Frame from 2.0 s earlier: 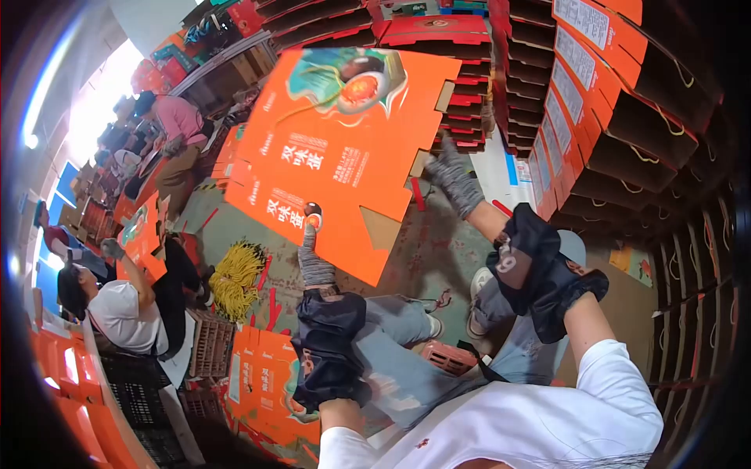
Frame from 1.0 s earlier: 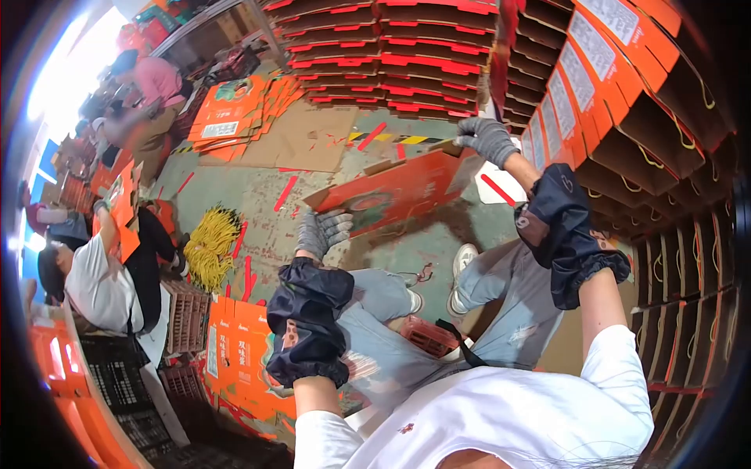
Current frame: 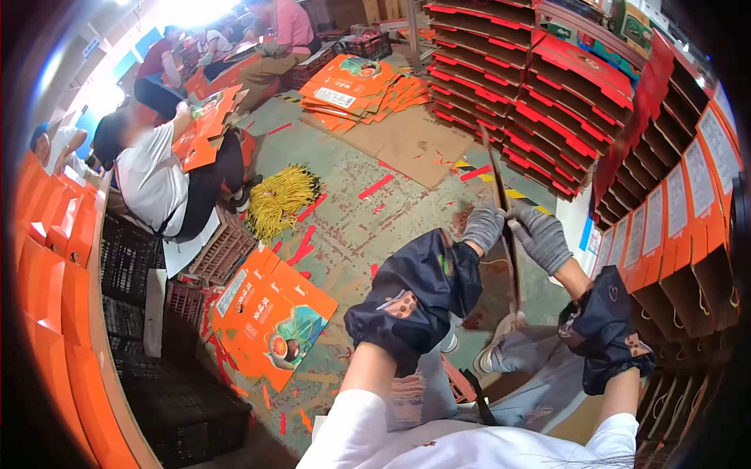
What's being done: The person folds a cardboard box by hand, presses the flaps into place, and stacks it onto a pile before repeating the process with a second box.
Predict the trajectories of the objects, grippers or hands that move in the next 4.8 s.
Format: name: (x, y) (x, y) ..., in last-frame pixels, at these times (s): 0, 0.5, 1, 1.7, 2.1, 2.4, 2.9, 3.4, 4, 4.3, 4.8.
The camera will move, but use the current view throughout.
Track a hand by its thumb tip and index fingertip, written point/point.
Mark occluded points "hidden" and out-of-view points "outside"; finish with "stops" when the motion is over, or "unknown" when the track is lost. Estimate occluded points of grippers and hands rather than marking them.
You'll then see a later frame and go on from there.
orange printed cardboard box: (506, 229) (529, 209) (500, 218) (503, 224) (518, 230) (521, 233) (519, 229) (513, 231) (509, 237) (511, 238) (514, 255)
left hand: (500, 211)/(492, 206) (507, 190)/(505, 183) (461, 183)/(463, 179) (481, 211)/(472, 199) (494, 221)/(495, 204) (501, 224)/(504, 204) (499, 221)/(502, 202) (500, 223)/(502, 205) (453, 171)/(447, 152) (472, 196)/(471, 193) (482, 228)/(494, 214)
right hand: (517, 227)/(512, 204) (535, 232)/(539, 220) (520, 214)/(533, 211) (524, 227)/(544, 234) (547, 224)/(560, 225) (551, 228)/(560, 228) (566, 209)/(583, 186) (567, 237)/(573, 213) (565, 233)/(568, 224) (564, 241)/(570, 223) (567, 253)/(562, 235)

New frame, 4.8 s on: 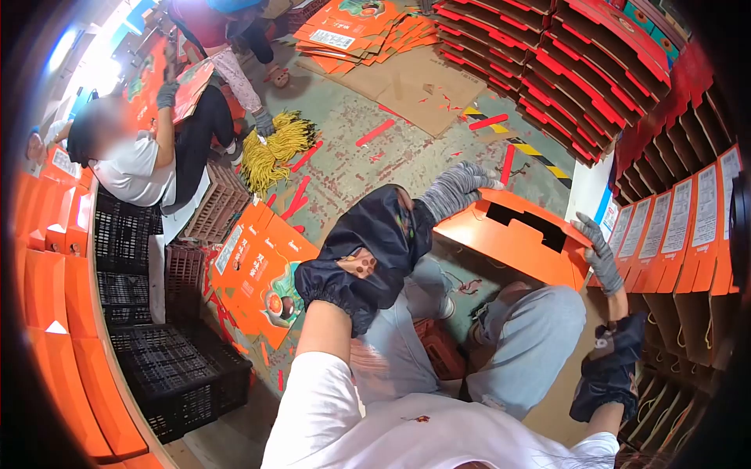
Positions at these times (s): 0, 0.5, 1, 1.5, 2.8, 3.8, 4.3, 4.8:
orange printed cardboard box: (519, 237) (516, 236) (512, 240) (518, 257) hidden (624, 405) (620, 400) (612, 410)
left hand: (483, 199)/(498, 184) (486, 221)/(499, 176) (486, 226)/(501, 186) (475, 258)/(496, 200) unknown
right hand: (582, 243)/(578, 221) (562, 255)/(571, 223) (559, 249)/(571, 223) (559, 242)/(568, 229) outside (601, 434)/(600, 428) (595, 421)/(592, 419) (574, 412)/(572, 409)

